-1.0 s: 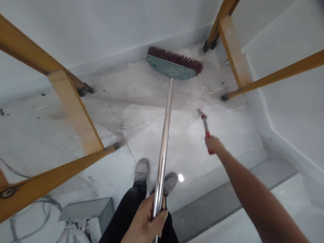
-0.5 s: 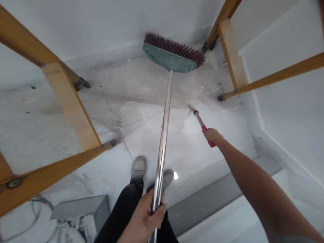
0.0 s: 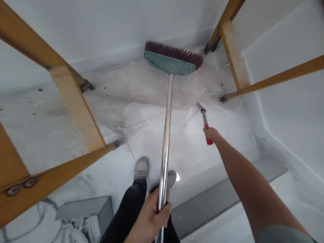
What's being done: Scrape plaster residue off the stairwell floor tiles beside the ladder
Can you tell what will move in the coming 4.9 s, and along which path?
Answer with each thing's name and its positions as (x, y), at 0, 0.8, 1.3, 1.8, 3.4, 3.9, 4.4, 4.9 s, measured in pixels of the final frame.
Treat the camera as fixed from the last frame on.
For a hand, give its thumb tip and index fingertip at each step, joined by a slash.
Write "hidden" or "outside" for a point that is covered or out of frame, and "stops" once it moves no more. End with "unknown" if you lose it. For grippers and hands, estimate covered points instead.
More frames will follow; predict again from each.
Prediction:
green broom with metal handle: (167, 130) (166, 127) (166, 123) (169, 127) stops
red-handled scraper: (206, 122) (210, 115) (205, 126) (217, 118) (208, 124) (207, 113) (204, 117) (210, 115)
left hand: (173, 204)/(164, 208) (171, 198)/(163, 199) (172, 193)/(165, 196) (172, 192)/(167, 193) (175, 180)/(169, 184) stops
right hand: (204, 129)/(206, 134) (212, 128)/(212, 130) (213, 131)/(212, 134) (216, 131)/(216, 133) (213, 130)/(214, 131) (209, 127)/(209, 127) (205, 128)/(206, 128) (213, 129)/(214, 133)

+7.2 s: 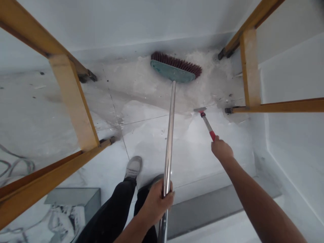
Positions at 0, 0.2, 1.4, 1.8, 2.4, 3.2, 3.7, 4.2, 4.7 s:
green broom with metal handle: (170, 134) (170, 135) (168, 144) (171, 147) (170, 145) (169, 145) (166, 144) stops
red-handled scraper: (208, 126) (205, 141) hidden (188, 142) (195, 128) (197, 130) (186, 163) (181, 148) (173, 134)
left hand: (174, 195)/(169, 195) (174, 194)/(169, 195) (174, 206)/(169, 205) (175, 209)/(171, 207) (171, 208)/(167, 208) (174, 205)/(168, 206) (170, 205)/(165, 206) (171, 203)/(167, 205) (168, 202)/(164, 204)
right hand: (216, 148)/(219, 144) (211, 154)/(213, 149) unknown

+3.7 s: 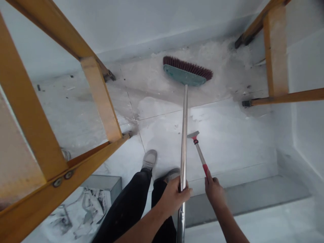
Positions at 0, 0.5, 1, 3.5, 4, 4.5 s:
green broom with metal handle: (184, 135) (185, 136) (183, 135) (176, 132) (174, 131) (178, 131)
red-handled scraper: (201, 156) (196, 140) (189, 126) (158, 155) (176, 158) (190, 161)
left hand: (191, 190)/(186, 191) (191, 188)/(187, 190) (189, 188)/(184, 189) (177, 180)/(175, 189) (174, 180)/(173, 186) (179, 175)/(177, 186)
right hand: (206, 173)/(207, 165) (201, 159)/(203, 151) (191, 151)/(194, 143) (163, 175)/(162, 173) unknown

